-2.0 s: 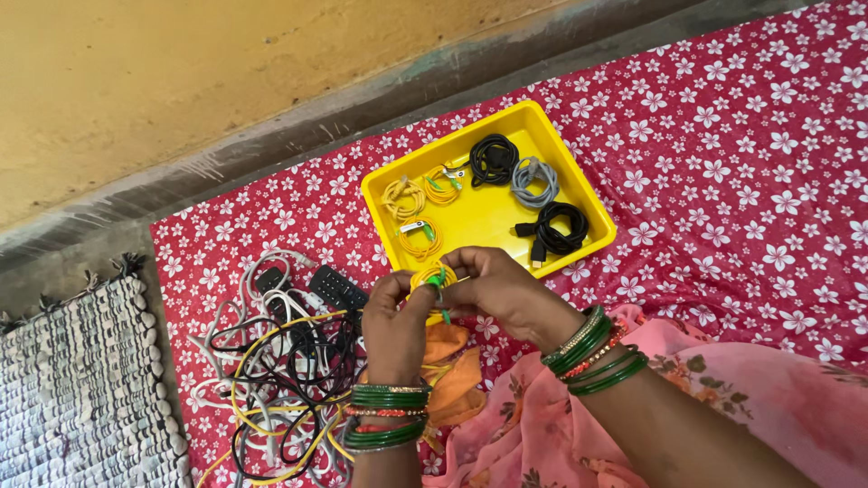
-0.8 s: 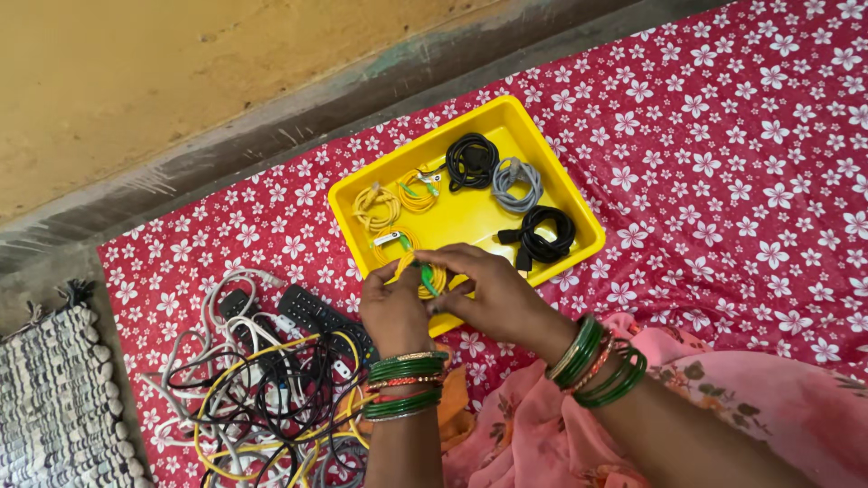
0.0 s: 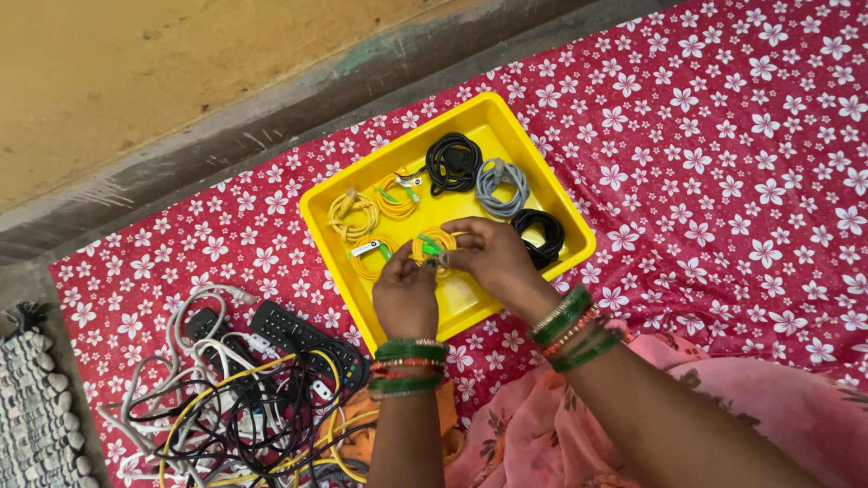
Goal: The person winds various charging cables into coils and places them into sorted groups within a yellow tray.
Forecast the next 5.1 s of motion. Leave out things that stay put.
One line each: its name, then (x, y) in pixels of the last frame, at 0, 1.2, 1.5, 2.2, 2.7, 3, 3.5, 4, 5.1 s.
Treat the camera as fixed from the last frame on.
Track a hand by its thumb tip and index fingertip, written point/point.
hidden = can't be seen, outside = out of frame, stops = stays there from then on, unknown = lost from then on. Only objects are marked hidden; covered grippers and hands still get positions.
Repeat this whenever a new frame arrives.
thin yellow cable with green connectors: (433, 248) (411, 233) stops
long yellow ethernet cable: (244, 413) (244, 413) (244, 413) (256, 487) outside outside outside outside outside
left hand: (432, 261)/(413, 240) (421, 267)/(395, 241) (335, 352)/(336, 336) (241, 371)/(247, 367) outside (143, 371)/(156, 368) (42, 408)/outside (86, 400)/(112, 405) (108, 385)/(130, 384)
right hand: (446, 259)/(444, 233) (411, 251)/(398, 231) (345, 338)/(329, 328) (252, 345)/(260, 369) outside unknown

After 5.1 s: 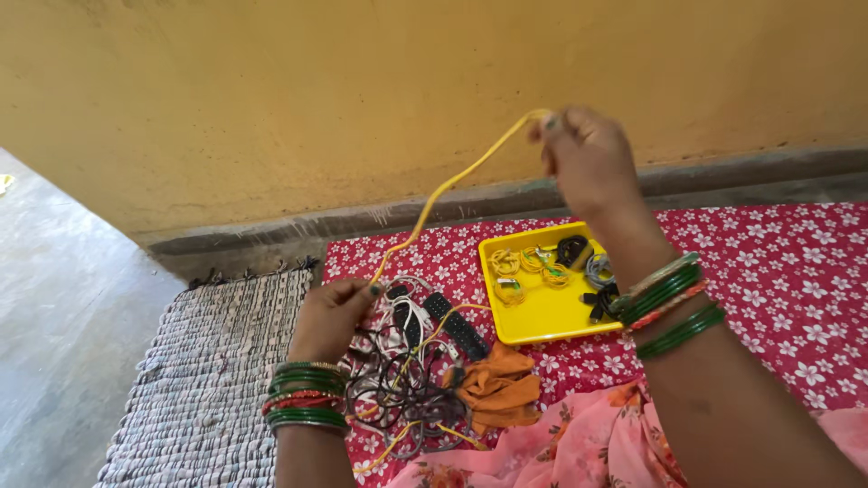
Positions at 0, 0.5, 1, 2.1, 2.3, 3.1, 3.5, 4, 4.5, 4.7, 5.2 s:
long yellow ethernet cable: (454, 180) (494, 341) (462, 332) (467, 265) (458, 238) (466, 262) (414, 247) (455, 247) (406, 236) (398, 240) (477, 242)
left hand: (375, 288)/(379, 296) (382, 335)/(375, 318) (388, 265)/(423, 286) (456, 248)/(483, 287) (439, 230)/(448, 250) (449, 247)/(468, 290) (368, 201)/(391, 212) (433, 226)/(434, 251) (360, 197)/(385, 213) (348, 197)/(375, 206) (458, 246)/(470, 290)
right hand: (544, 118)/(531, 134) (468, 200)/(468, 205) (444, 266)/(440, 252) (487, 220)/(480, 218) (472, 237)/(467, 233) (483, 238)/(482, 230) (441, 288)/(435, 284) (474, 245)/(481, 241) (438, 284)/(432, 290) (416, 322)/(436, 341) (494, 215)/(489, 219)

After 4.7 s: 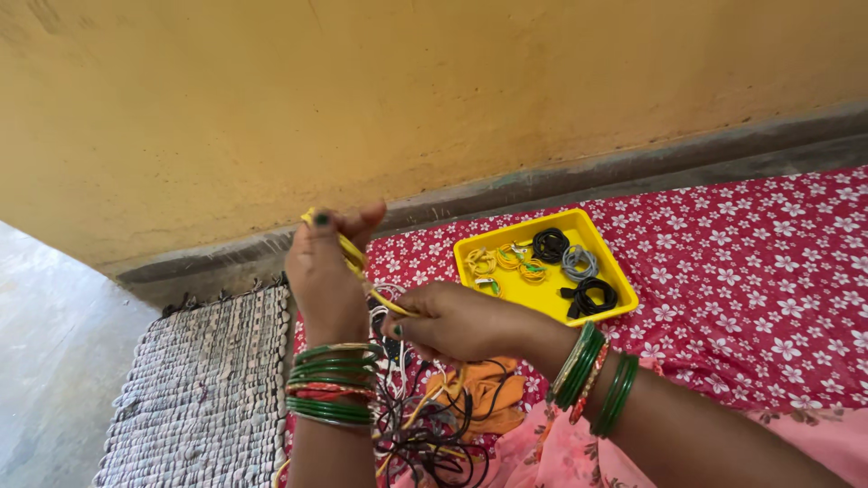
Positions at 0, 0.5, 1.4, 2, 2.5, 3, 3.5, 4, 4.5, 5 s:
long yellow ethernet cable: (350, 255) (438, 246) (405, 241) (374, 245) (410, 233) (417, 246) (353, 221) (435, 273) (417, 258) (393, 239)
left hand: (302, 210)/(333, 216) (426, 248)/(443, 292) (421, 239)/(421, 253) (345, 206)/(369, 212) (434, 232)/(422, 235) (419, 238)/(427, 250) (377, 210)/(382, 212) (438, 269)/(445, 285) (394, 228)/(421, 236) (420, 244)/(406, 244)
right hand: (390, 330)/(412, 347) (460, 213)/(456, 217) (448, 254)/(461, 256) (422, 282)/(414, 278) (455, 278)/(452, 267) (450, 239)/(443, 229) (420, 304)/(428, 304) (458, 257)/(455, 246) (448, 268)/(451, 267) (440, 302)/(446, 302)

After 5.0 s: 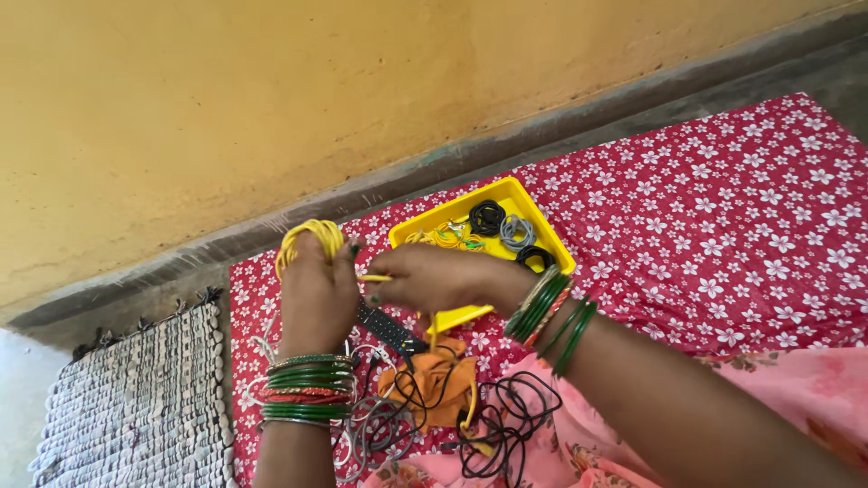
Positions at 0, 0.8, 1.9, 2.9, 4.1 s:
long yellow ethernet cable: (311, 243) (319, 250) (365, 266) (355, 237) (381, 238)
left hand: (341, 243)/(327, 246) (279, 218)/(314, 208) (357, 253)/(361, 265) (334, 222)/(334, 221) (365, 235)/(372, 220)
right hand: (371, 301)/(379, 300) (359, 266)/(356, 265) (383, 221)/(379, 247) (422, 231)/(419, 233) (407, 221)/(390, 202)

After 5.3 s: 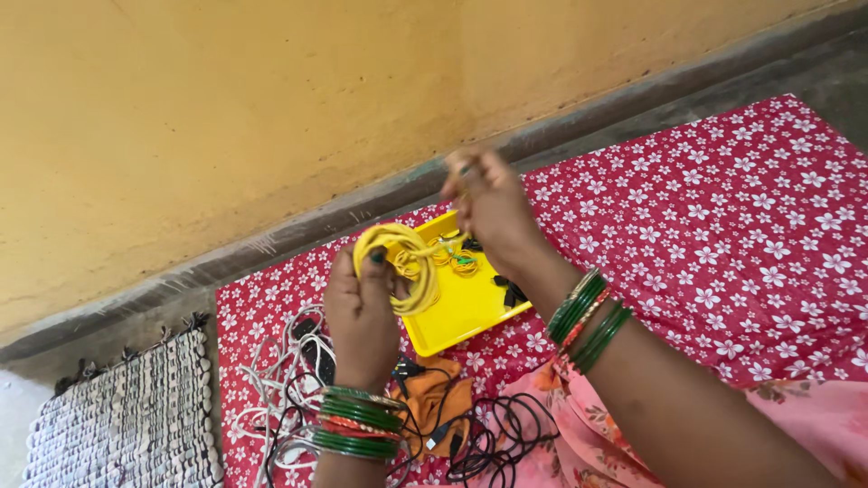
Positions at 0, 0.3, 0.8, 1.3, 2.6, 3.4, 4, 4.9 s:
long yellow ethernet cable: (397, 268) (408, 268) (375, 259) (364, 257) (354, 246) (389, 246) (384, 263) (451, 313)
left hand: (373, 256)/(387, 253) (380, 255)/(393, 254) (370, 250)/(370, 242) (366, 257)/(368, 245) (353, 256)/(350, 246) (382, 263)/(390, 252) (379, 275)/(383, 258) (436, 328)/(440, 316)
right hand: (474, 155)/(465, 153) (409, 262)/(393, 268) (402, 271)/(376, 220) (389, 273)/(368, 248) (427, 243)/(398, 250) (417, 242)/(413, 226) (414, 268)/(403, 255) (461, 327)/(460, 302)

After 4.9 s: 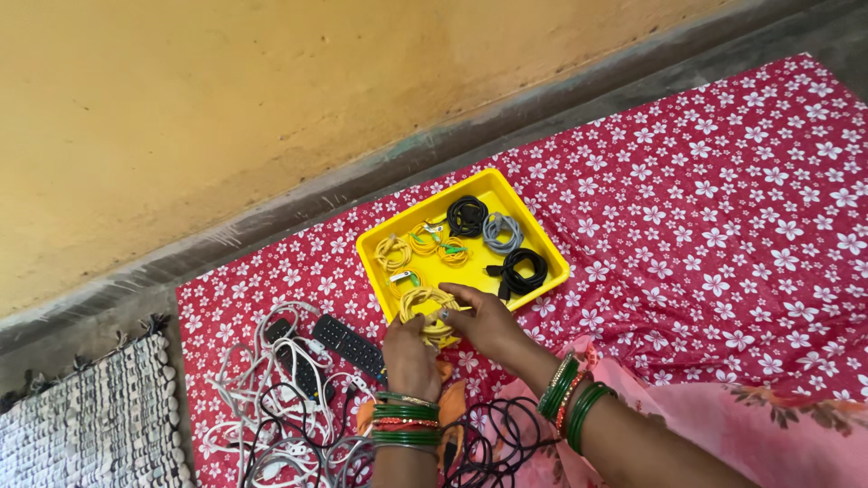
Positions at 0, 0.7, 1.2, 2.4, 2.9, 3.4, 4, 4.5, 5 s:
long yellow ethernet cable: (430, 313) (469, 301) (480, 305) (476, 335) stops
long black cable: (491, 436) (491, 436) (491, 436) outside outside outside hidden (186, 467) hidden
left hand: (417, 315)/(421, 302) (434, 291)/(449, 291) (451, 286)/(468, 288) outside/(465, 486) (395, 389)/(396, 364) (234, 385)/(237, 371) (303, 314)/(302, 302) (50, 405)/(39, 415) (260, 351)/(244, 348)
right hand: (443, 314)/(441, 287) (485, 326)/(485, 279) (500, 327)/(499, 287) outside (419, 360)/(420, 354) (425, 219)/(421, 226) (314, 330)/(305, 331) (439, 220)/(439, 206) (369, 380)/(349, 344)

